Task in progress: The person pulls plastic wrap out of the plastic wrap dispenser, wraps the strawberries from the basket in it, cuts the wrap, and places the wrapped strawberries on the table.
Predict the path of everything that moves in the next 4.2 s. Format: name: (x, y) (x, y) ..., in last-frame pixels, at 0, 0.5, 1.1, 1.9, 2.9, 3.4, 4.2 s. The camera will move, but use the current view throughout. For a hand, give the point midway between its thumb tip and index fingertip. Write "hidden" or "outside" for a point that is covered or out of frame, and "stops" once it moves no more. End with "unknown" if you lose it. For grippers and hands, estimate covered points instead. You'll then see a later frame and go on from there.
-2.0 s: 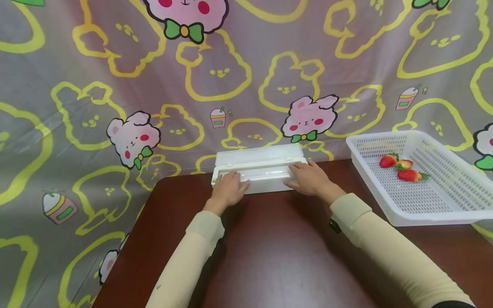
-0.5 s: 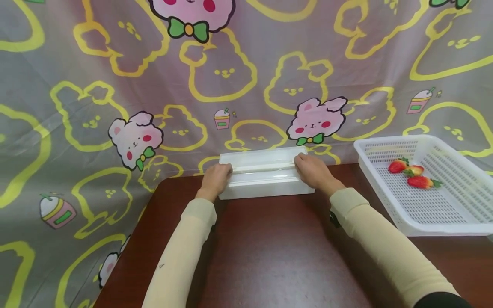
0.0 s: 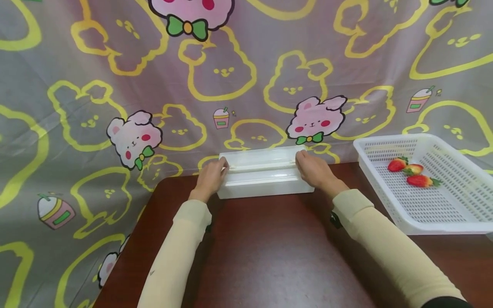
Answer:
clear plastic wrap sheet: (263, 175) (263, 175) (264, 174) (264, 172) (265, 174) (268, 189) (270, 229)
left hand: (227, 168) (227, 164) (226, 167) (229, 174) (220, 186) (216, 208) (223, 266)
right hand: (299, 164) (297, 159) (300, 161) (305, 164) (317, 176) (329, 197) (328, 263)

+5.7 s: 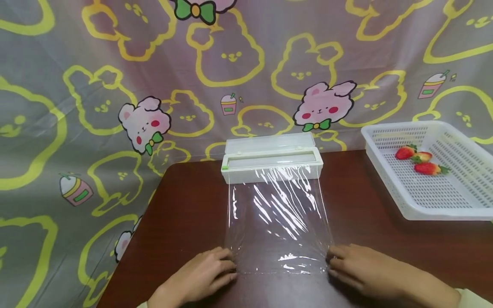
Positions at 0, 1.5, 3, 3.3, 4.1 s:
red strawberry: (405, 152) (405, 152) (403, 154) (398, 152) (333, 157)
left hand: (236, 274) (251, 209) (263, 219) (264, 218) (272, 196)
right hand: (330, 274) (305, 205) (405, 159) (400, 158) (333, 162)

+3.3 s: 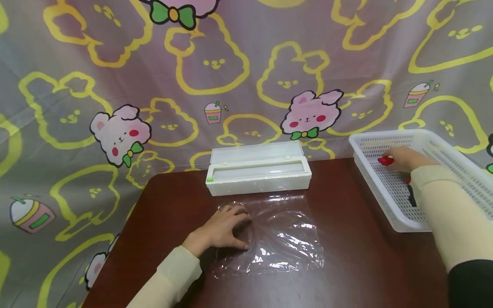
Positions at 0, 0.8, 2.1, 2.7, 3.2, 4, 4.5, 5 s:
clear plastic wrap sheet: (268, 235) (267, 233) (267, 233) (267, 233) (266, 232) (265, 224) stops
red strawberry: (386, 160) (321, 168) (266, 231) (268, 238) stops
left hand: (251, 233) (259, 210) (263, 237) (257, 241) (222, 274) (218, 252) (220, 238) (221, 243)
right hand: (388, 165) (322, 174) (269, 236) (275, 233) (318, 261) (318, 241) (314, 227) (311, 229)

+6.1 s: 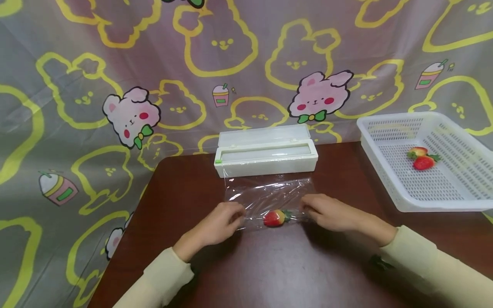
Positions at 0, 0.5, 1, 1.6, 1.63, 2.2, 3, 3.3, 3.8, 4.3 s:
clear plastic wrap sheet: (271, 204) (272, 202) (272, 203) (272, 201) (272, 201) (271, 196) stops
red strawberry: (274, 218) (274, 218) (274, 218) (275, 216) (275, 216) (274, 210) (272, 202) stops
left hand: (243, 217) (242, 221) (235, 227) (235, 225) (236, 225) (233, 216) (236, 202) (235, 202) (248, 198) (251, 205)
right hand: (304, 211) (310, 215) (319, 216) (316, 214) (316, 214) (316, 212) (314, 201) (312, 199) (302, 187) (291, 199)

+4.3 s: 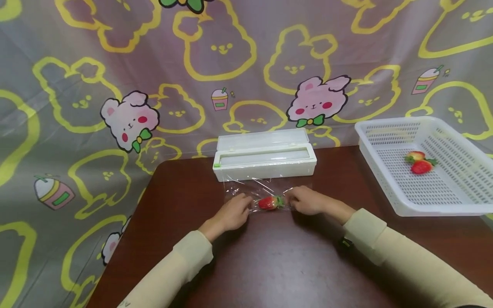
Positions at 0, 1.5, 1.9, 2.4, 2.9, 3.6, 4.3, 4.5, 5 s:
clear plastic wrap sheet: (270, 196) (270, 198) (270, 198) (270, 197) (269, 197) (252, 198) (258, 197) (261, 198) (270, 196)
left hand: (250, 208) (236, 216) (233, 216) (229, 210) (232, 187) stops
right hand: (289, 202) (303, 208) (309, 209) (310, 209) (292, 194) (218, 172) (228, 174) (242, 171) (308, 165)

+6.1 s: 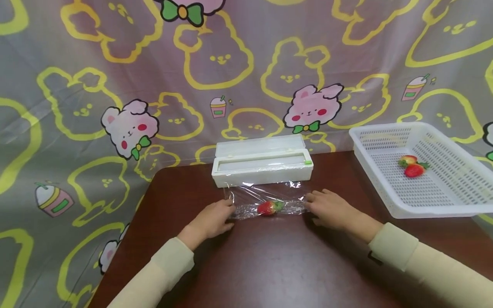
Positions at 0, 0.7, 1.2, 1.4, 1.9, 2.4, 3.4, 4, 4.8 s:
clear plastic wrap sheet: (269, 201) (269, 203) (273, 213) (274, 214) (277, 215) (278, 213) (273, 211) (274, 212) (276, 208)
red strawberry: (267, 208) (269, 212) (273, 228) (273, 228) (273, 221) (273, 218) stops
left hand: (233, 219) (229, 221) (230, 237) (230, 236) (232, 223) (236, 212) (229, 212) (240, 227) (236, 220)
right hand: (310, 212) (314, 214) (321, 228) (322, 229) (322, 220) (317, 207) (308, 219) (313, 222) (316, 213)

